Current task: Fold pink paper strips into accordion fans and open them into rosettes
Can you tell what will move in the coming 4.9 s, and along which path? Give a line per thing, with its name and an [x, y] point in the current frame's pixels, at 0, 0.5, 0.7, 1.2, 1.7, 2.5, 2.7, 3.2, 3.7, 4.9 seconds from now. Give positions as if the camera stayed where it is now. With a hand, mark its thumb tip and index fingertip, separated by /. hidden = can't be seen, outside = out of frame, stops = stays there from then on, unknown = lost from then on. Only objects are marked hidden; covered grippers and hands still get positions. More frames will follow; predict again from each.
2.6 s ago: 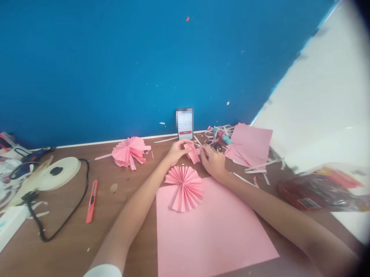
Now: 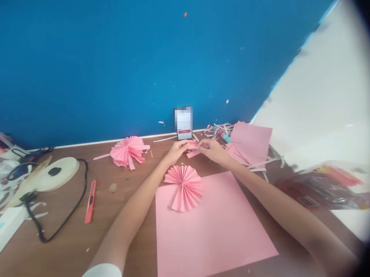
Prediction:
small scissors: [203, 149] [202, 149] [201, 151] [202, 150] [204, 155] [205, 156] [205, 157] [205, 157] [205, 157] hidden
left hand: [191, 144]/[195, 142] [188, 141]/[188, 142] [190, 143]/[190, 142] [188, 142]/[183, 142] [192, 146]/[192, 142] [194, 148]/[195, 144] [194, 148]/[195, 144] [195, 149]/[194, 144] [193, 147]/[194, 144] [189, 144]/[189, 142]
right hand: [198, 147]/[199, 151] [201, 150]/[196, 152] [200, 153]/[194, 150] [200, 151]/[199, 154] [196, 146]/[197, 148] [199, 145]/[198, 148] [199, 145]/[198, 147] [199, 145]/[198, 147] [199, 145]/[198, 147] [206, 144]/[210, 147]

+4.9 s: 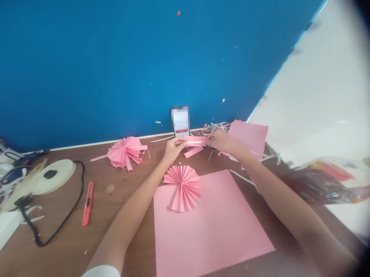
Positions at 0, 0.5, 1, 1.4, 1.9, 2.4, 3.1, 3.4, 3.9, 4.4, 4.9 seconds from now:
pleated pink paper strip: [195, 141] [195, 141] [194, 142] [193, 145] [194, 144] [190, 147] [189, 147] [182, 155] stops
left hand: [186, 143]/[187, 141] [186, 143]/[187, 141] [186, 143]/[183, 138] [191, 146]/[191, 143] [190, 148]/[193, 140] [194, 151]/[196, 144] [193, 149]/[193, 149] [191, 150]/[193, 148] [192, 149]/[193, 148] [191, 149]/[191, 148] [189, 147]/[189, 146]
right hand: [203, 143]/[207, 146] [204, 143]/[205, 144] [203, 143]/[204, 144] [200, 143]/[201, 146] [202, 144]/[203, 146] [196, 147]/[194, 151] [196, 146]/[194, 146] [196, 147]/[193, 147] [199, 146]/[193, 148] [198, 148]/[191, 147] [197, 148]/[190, 149]

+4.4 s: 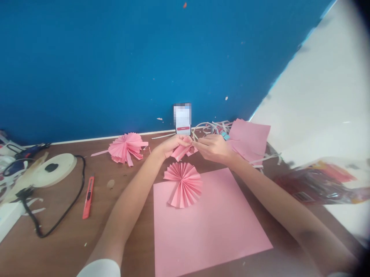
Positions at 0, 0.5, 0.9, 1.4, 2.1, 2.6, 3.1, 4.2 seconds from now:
pleated pink paper strip: [181, 151] [182, 152] [178, 143] [178, 142] [181, 142] [181, 140] [182, 142] [186, 145]
small scissors: [197, 142] [197, 142] [195, 137] [199, 141] [207, 138] [211, 142] [215, 145] [215, 145]
left hand: [193, 146]/[193, 145] [190, 144]/[190, 143] [182, 132]/[186, 135] [182, 133]/[184, 134] [186, 137]/[187, 139] [183, 135]/[186, 141] [189, 143]/[187, 140] [185, 138]/[186, 143]
right hand: [199, 145]/[192, 145] [199, 145]/[191, 146] [198, 137]/[193, 136] [198, 137]/[196, 131] [203, 138]/[200, 133] [201, 145]/[202, 142] [192, 148]/[191, 149] [196, 150]/[197, 152]

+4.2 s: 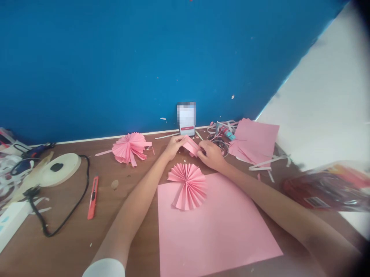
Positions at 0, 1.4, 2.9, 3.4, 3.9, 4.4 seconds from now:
pleated pink paper strip: [190, 145] [192, 144] [186, 155] stops
left hand: [189, 138]/[190, 143] [189, 137]/[190, 133] [192, 149]/[199, 138] stops
right hand: [201, 150]/[201, 152] [199, 148]/[195, 140] [196, 151]/[191, 148] stops

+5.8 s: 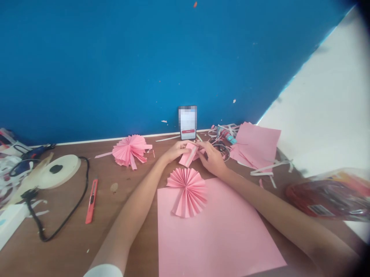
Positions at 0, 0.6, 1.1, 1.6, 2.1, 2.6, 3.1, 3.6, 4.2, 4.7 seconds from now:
left hand: [192, 151]/[197, 145] [195, 148]/[194, 153] [195, 148]/[194, 155] [191, 148]/[193, 154] [195, 150]/[195, 154] [196, 150]/[196, 155] stops
right hand: [200, 152]/[194, 143] [199, 154]/[193, 150] [199, 154]/[191, 149] [200, 153]/[193, 149] [199, 153]/[193, 151] [199, 153]/[192, 150] stops

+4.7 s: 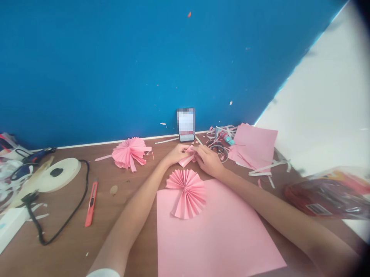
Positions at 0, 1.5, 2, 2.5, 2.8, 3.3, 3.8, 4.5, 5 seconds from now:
right hand: [197, 154]/[190, 150] [196, 154]/[191, 149] [196, 154]/[191, 149] [197, 154]/[192, 149] [197, 153]/[193, 148] [197, 153]/[192, 148] [197, 154]/[193, 147] [198, 153]/[194, 146] [199, 153]/[195, 142]

